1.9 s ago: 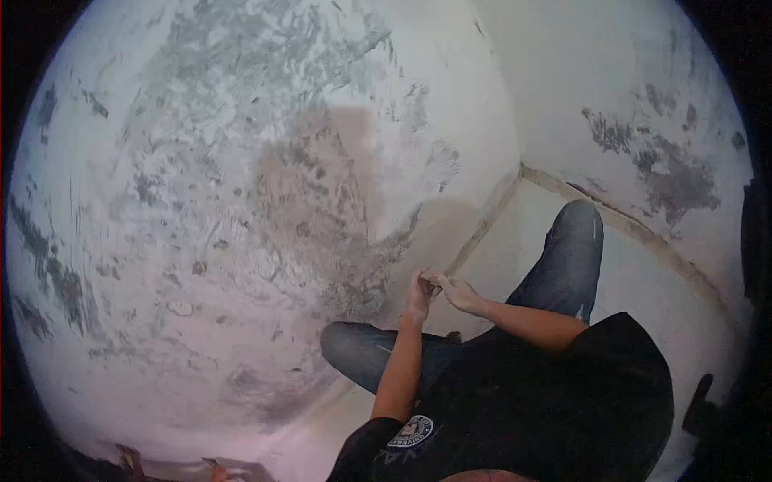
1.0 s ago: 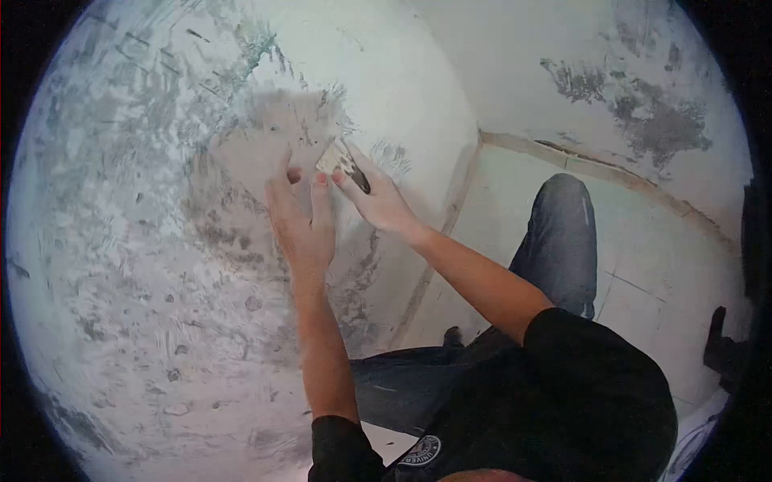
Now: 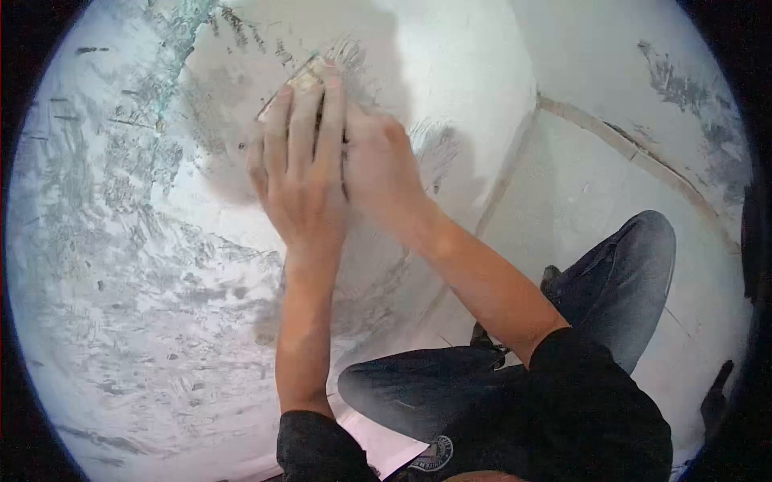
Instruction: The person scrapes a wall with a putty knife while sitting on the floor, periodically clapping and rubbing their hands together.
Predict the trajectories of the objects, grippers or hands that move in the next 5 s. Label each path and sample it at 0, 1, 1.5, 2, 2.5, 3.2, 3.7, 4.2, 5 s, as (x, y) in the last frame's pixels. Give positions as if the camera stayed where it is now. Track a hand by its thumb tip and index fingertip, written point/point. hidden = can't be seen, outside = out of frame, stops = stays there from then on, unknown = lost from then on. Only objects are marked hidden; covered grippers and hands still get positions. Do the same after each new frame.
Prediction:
putty knife: (316, 108) (312, 105) (324, 100) (329, 95) (315, 82) (304, 71) (288, 67) (284, 61) hidden
left hand: (338, 137)/(335, 89) (336, 137)/(317, 93) (335, 116)/(312, 73) (346, 123)/(319, 78) (332, 109)/(302, 60) (321, 91)/(290, 43) (306, 91)/(268, 42) (285, 75)/(252, 33) (512, 268)/(472, 233)
right hand: (330, 139)/(330, 90) (323, 125)/(323, 61) (326, 113)/(321, 51) (331, 110)/(327, 51) (324, 99)/(316, 41) (313, 83)/(305, 24) (300, 85)/(291, 21) (286, 67)/(279, 9) (492, 276)/(480, 249)

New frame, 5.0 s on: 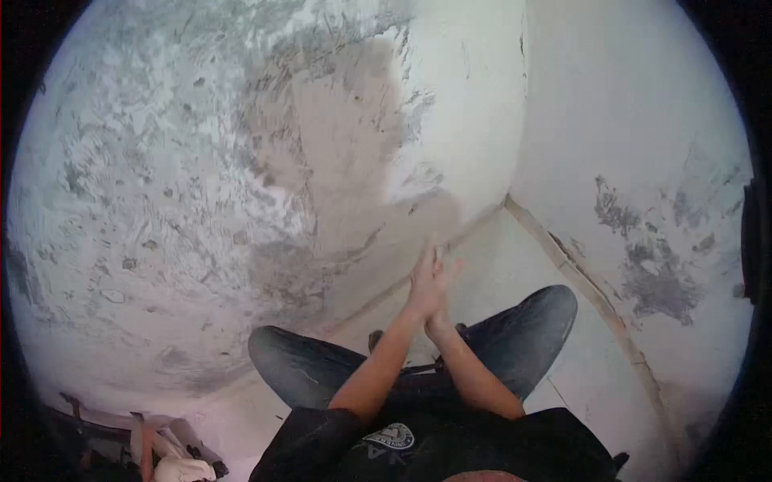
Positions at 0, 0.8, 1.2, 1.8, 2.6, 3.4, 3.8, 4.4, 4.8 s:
putty knife: hidden (387, 283) (423, 190) (430, 173) (437, 181) (443, 177) (431, 179) (425, 179) (421, 180)
left hand: (454, 267)/(433, 240) (356, 282)/(341, 262) (361, 234)/(351, 206) (431, 179)/(423, 181) (451, 206)/(432, 183) (455, 212)/(431, 186) (447, 205)/(424, 175) (443, 214)/(413, 182) (439, 201)/(410, 178)
right hand: (437, 270)/(430, 258) (393, 277)/(380, 296) (425, 193)/(425, 187) (424, 178)/(434, 179) (433, 178)/(441, 182) (439, 175)/(450, 180) (425, 178)/(427, 182) (416, 183)/(432, 178) (410, 180)/(433, 170)

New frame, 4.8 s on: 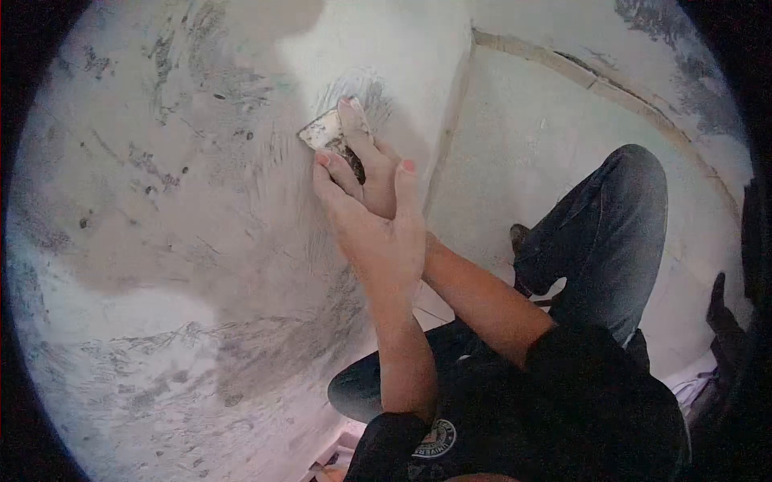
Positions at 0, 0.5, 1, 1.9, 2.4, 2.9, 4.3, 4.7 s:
putty knife: (340, 141) (343, 141) (343, 134) (408, 154) (361, 130) (372, 110) (371, 116) (368, 118)
left hand: (399, 158)/(321, 151) (410, 172)/(338, 166) (412, 147)/(334, 144) (370, 344)/(315, 311) (276, 335)/(203, 385) unknown
right hand: (324, 155)/(347, 102) (322, 164)/(343, 108) (323, 159)/(340, 107) (406, 169)/(402, 145) (352, 130)/(379, 87) (352, 117)/(382, 80) (344, 132)/(375, 81) (346, 123)/(376, 79)

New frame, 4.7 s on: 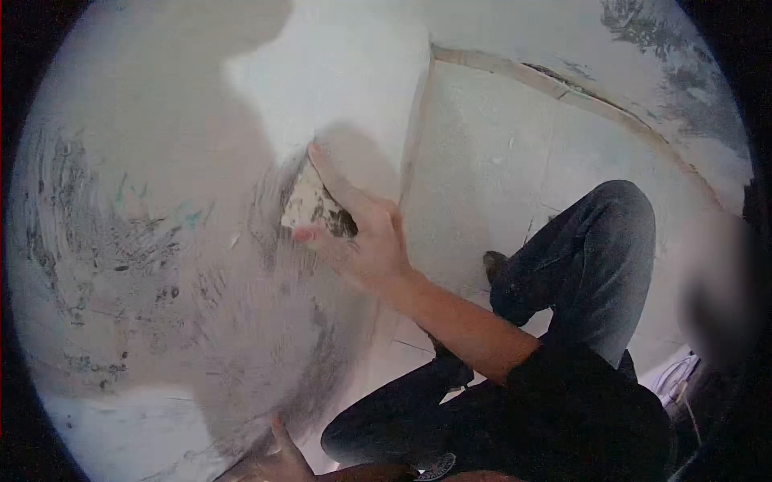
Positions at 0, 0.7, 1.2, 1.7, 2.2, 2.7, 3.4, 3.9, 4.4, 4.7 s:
putty knife: (318, 208) (392, 229) (420, 435) outside (388, 440) (377, 476) (366, 402) (349, 206) (358, 199) (353, 211)
right hand: (293, 226)/(324, 147) (394, 236)/(368, 229) (426, 441)/(429, 415) outside outside (420, 469)/(394, 468) (386, 421)/(367, 390) (356, 218)/(348, 192) (365, 199)/(360, 227) (368, 208)/(351, 234)

